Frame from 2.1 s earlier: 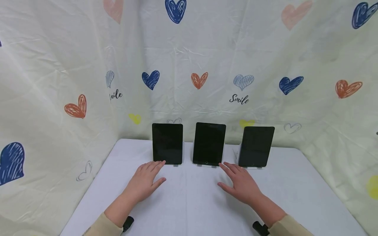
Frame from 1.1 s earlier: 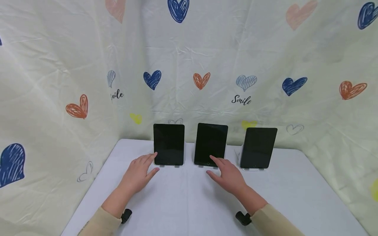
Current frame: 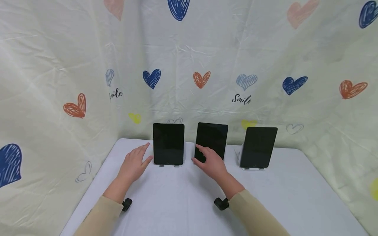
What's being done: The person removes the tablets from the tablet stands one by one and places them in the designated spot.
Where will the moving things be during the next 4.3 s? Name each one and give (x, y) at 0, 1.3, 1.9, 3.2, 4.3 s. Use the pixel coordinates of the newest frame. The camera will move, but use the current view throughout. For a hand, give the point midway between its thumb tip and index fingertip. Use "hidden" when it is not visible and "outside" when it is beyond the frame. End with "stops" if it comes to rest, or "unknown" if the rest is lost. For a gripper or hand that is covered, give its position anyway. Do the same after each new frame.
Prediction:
left hand: (155, 151) (159, 143) (159, 142) (157, 143) (157, 146)
right hand: (199, 153) (189, 145) (188, 143) (188, 143) (191, 146)

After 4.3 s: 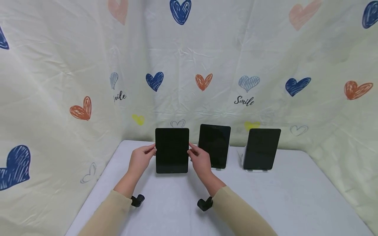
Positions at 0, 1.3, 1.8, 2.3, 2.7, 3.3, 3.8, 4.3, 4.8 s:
black tablet: (172, 151) (172, 171) (170, 181) (168, 191) (167, 195) stops
left hand: (160, 147) (160, 165) (158, 173) (157, 183) (156, 188) (156, 190) (155, 190) (156, 189) (157, 184)
right hand: (193, 147) (194, 165) (192, 174) (190, 186) (189, 190) (189, 191) (189, 191) (189, 191) (193, 188)

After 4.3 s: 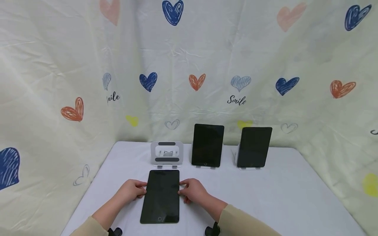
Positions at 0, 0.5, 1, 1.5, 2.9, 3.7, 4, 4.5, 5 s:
left hand: (151, 190) (152, 185) (163, 174) (176, 166) (197, 142) stops
right hand: (184, 190) (188, 187) (199, 182) (214, 171) (228, 144) stops

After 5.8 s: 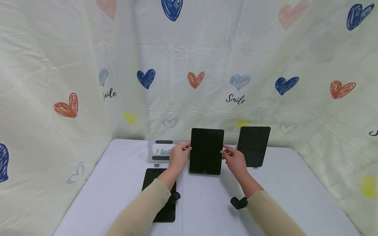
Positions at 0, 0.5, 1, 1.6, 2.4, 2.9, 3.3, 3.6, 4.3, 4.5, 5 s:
black tablet: (206, 151) (206, 161) (205, 170) (206, 182) (206, 191) stops
left hand: (196, 144) (196, 153) (194, 162) (195, 174) (195, 184) (195, 186) (195, 186) (195, 186) (197, 177) (201, 174) (210, 165)
right hand: (227, 148) (227, 157) (226, 165) (227, 176) (226, 186) (226, 188) (226, 188) (226, 188) (228, 183) (231, 180) (242, 171)

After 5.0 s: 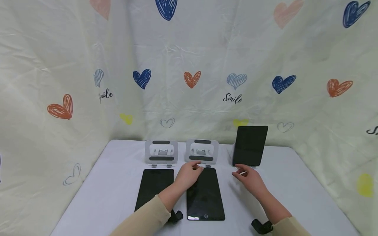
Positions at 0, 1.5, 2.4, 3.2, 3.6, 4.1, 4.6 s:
black tablet: (250, 146) (250, 146) (251, 146) (251, 147) (252, 148) (249, 154) (249, 162)
left hand: (207, 165) (239, 146) (242, 144) (242, 144) (242, 144) (240, 148) (239, 155)
right hand: (240, 171) (269, 144) (272, 143) (274, 144) (275, 145) (273, 150) (272, 157)

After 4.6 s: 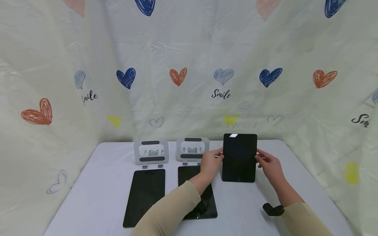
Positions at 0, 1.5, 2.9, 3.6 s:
black tablet: (239, 157) (245, 179) (250, 192) (250, 191)
left hand: (229, 151) (233, 174) (237, 192) (238, 191)
right hand: (262, 152) (266, 173) (268, 184) (268, 184)

